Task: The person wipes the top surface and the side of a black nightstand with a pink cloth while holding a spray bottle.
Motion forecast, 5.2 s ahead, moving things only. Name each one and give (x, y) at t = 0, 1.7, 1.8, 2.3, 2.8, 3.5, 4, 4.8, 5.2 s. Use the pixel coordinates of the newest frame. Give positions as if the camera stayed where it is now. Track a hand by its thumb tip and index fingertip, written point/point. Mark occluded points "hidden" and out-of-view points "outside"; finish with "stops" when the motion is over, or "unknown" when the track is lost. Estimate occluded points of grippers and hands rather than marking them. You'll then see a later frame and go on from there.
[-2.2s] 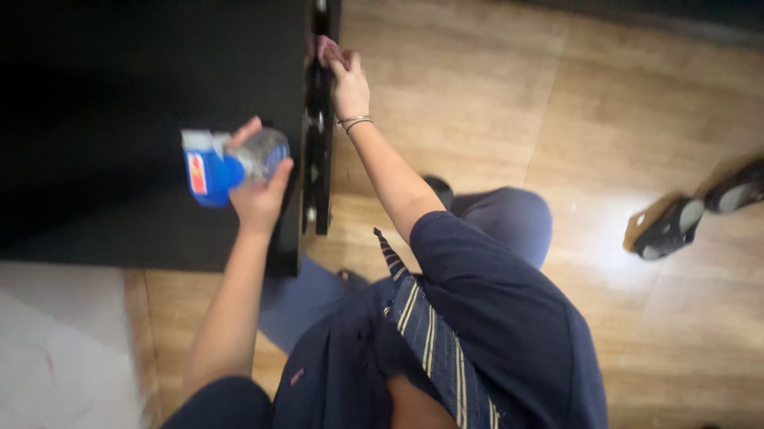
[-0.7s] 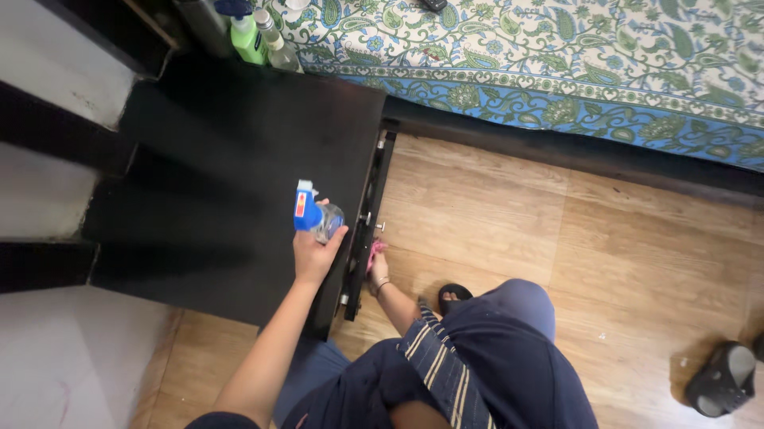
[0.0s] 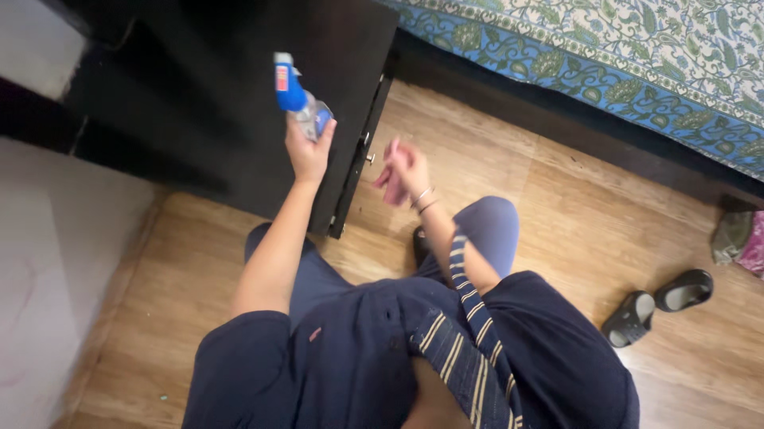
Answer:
clear spray bottle with blue trigger: (304, 107) (216, 149) (220, 151) (234, 153) (234, 139) (197, 159) (218, 148) (178, 126) (168, 128)
pink cloth: (394, 174) (309, 100) (314, 108) (314, 108) (308, 145) (269, 115) (377, 48) (356, 73) (281, 10)
left hand: (332, 122)/(301, 99) (256, 149)/(218, 139) (258, 150)/(221, 140) (267, 155)/(230, 144) (264, 142)/(234, 133) (243, 139)/(209, 130) (246, 141)/(206, 126) (212, 133)/(172, 126) (209, 136)/(164, 124)
right hand: (392, 152)/(390, 150) (371, 72)/(374, 65) (379, 122)/(382, 116) (367, 63)/(375, 56) (304, 168)/(287, 138) (260, 137)/(244, 110) (357, 69)/(362, 13) (336, 87)/(336, 60) (256, 21)/outside

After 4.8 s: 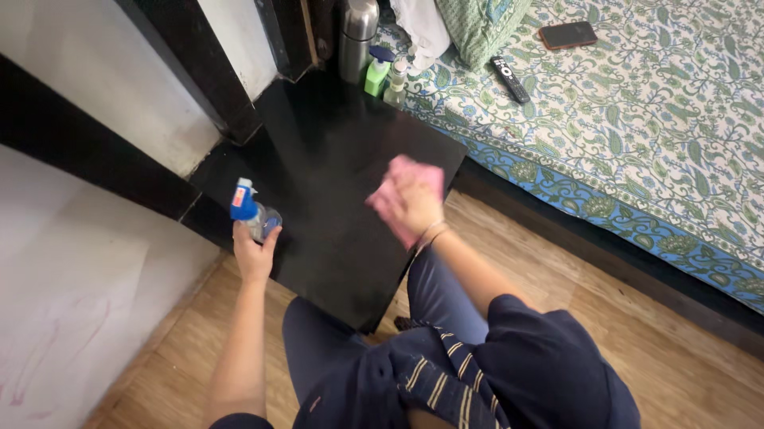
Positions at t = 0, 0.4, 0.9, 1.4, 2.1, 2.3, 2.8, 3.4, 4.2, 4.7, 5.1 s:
clear spray bottle with blue trigger: (255, 216) (248, 216) (243, 213) (252, 206) (245, 208) (248, 204) (249, 207) (237, 209) (208, 203) (238, 213) (220, 212)
pink cloth: (405, 197) (356, 140) (372, 204) (319, 126) (327, 100) (310, 81) (278, 105) (225, 157) (223, 184) (268, 203) (404, 139)
left hand: (279, 225)/(251, 215) (276, 226)/(246, 212) (271, 223)/(240, 215) (278, 219)/(247, 207) (268, 218)/(240, 207) (266, 213)/(239, 204) (270, 217)/(240, 207) (258, 216)/(227, 211) (245, 221)/(209, 217) (255, 231)/(220, 226) (248, 230)/(218, 228)
right hand: (386, 203)/(390, 181) (335, 145)/(353, 116) (356, 224)/(357, 187) (298, 130)/(307, 107) (316, 108)/(313, 81) (291, 77)/(301, 52) (260, 111)/(250, 89) (218, 180)/(202, 154) (219, 214)/(198, 196) (250, 220)/(238, 203) (379, 138)/(390, 112)

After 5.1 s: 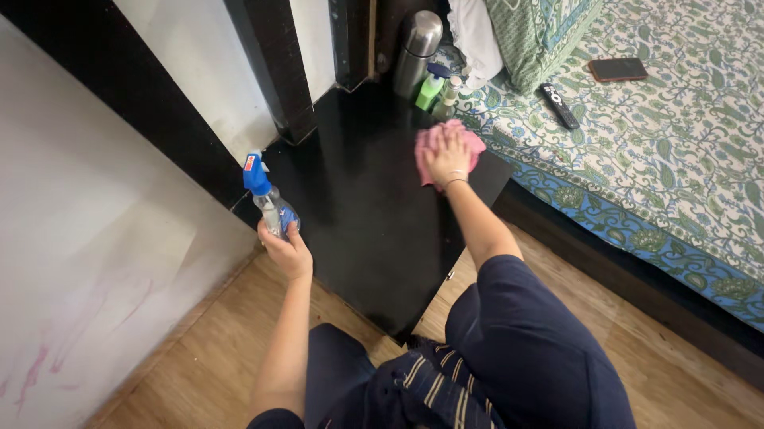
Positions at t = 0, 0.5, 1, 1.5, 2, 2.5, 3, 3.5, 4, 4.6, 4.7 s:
clear spray bottle with blue trigger: (270, 203) (280, 202) (270, 198) (266, 215) (266, 199) (265, 218) (273, 204) (260, 217) (300, 230) (297, 241) (280, 236)
pink cloth: (448, 151) (361, 269) (414, 144) (370, 282) (403, 132) (307, 224) (440, 151) (345, 267) (481, 163) (386, 267) (373, 288)
left hand: (293, 222)/(265, 217) (299, 224)/(269, 219) (297, 221)/(267, 216) (292, 229)/(260, 231) (288, 216)/(258, 216) (284, 229)/(253, 230) (289, 219)/(262, 215) (281, 232)/(253, 235) (324, 248)/(297, 241) (323, 254)/(295, 249) (314, 250)/(286, 247)
right hand: (423, 149)/(437, 124) (354, 295)/(340, 270) (396, 143)/(402, 126) (365, 306)/(345, 281) (380, 136)/(394, 119) (295, 248)/(282, 228) (418, 151)/(430, 130) (335, 282)/(321, 255) (470, 160)/(473, 145) (375, 289)/(365, 256) (367, 318)/(354, 292)

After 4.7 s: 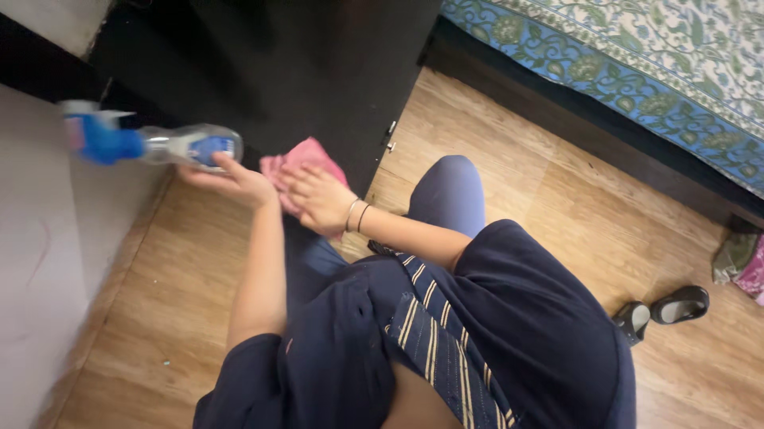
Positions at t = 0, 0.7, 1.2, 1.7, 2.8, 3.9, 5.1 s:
clear spray bottle with blue trigger: (165, 144) (223, 129) (225, 137) (195, 150) (189, 131) (189, 133) (170, 151)
pink cloth: (306, 181) (344, 93) outside (319, 161) outside outside (161, 107)
left hand: (217, 153)/(181, 157) (252, 156)/(216, 149) (250, 156)/(214, 151) (226, 162)/(183, 167) (218, 148)/(178, 144) (218, 144)/(174, 141) (215, 160)/(177, 164)
right hand: (307, 214)/(285, 189) (331, 133)/(319, 92) outside (312, 190)/(302, 179) (367, 12)/outside outside (173, 133)/(141, 114)

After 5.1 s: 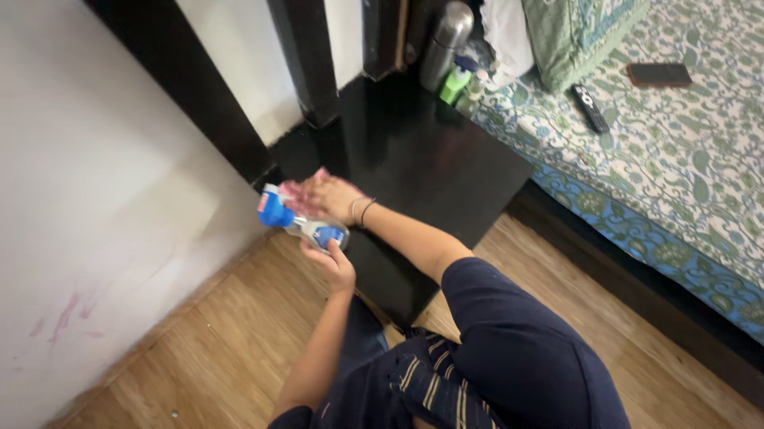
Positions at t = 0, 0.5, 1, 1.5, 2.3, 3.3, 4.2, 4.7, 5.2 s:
clear spray bottle with blue trigger: (304, 225) (300, 223) (304, 234) (308, 229) (294, 237) (313, 221) (300, 223) (245, 307) (238, 330)
pink cloth: (313, 194) (482, 136) (351, 206) (478, 148) (392, 285) (407, 187) (295, 172) (369, 203) (337, 158)
left hand: (332, 240)/(304, 236) (329, 240)/(300, 238) (334, 244)/(306, 245) (336, 244)/(307, 243) (334, 249)/(307, 247) (338, 236)/(311, 234) (330, 237)/(302, 235) (297, 310)/(262, 321) (288, 330)/(255, 331)
right hand: (313, 213)/(298, 196) (465, 136)/(477, 118) (348, 226)/(338, 206) (471, 159)/(474, 141) (386, 309)/(378, 286) (381, 189)/(404, 161) (289, 193)/(276, 168) (379, 173)/(374, 175) (309, 161)/(313, 154)

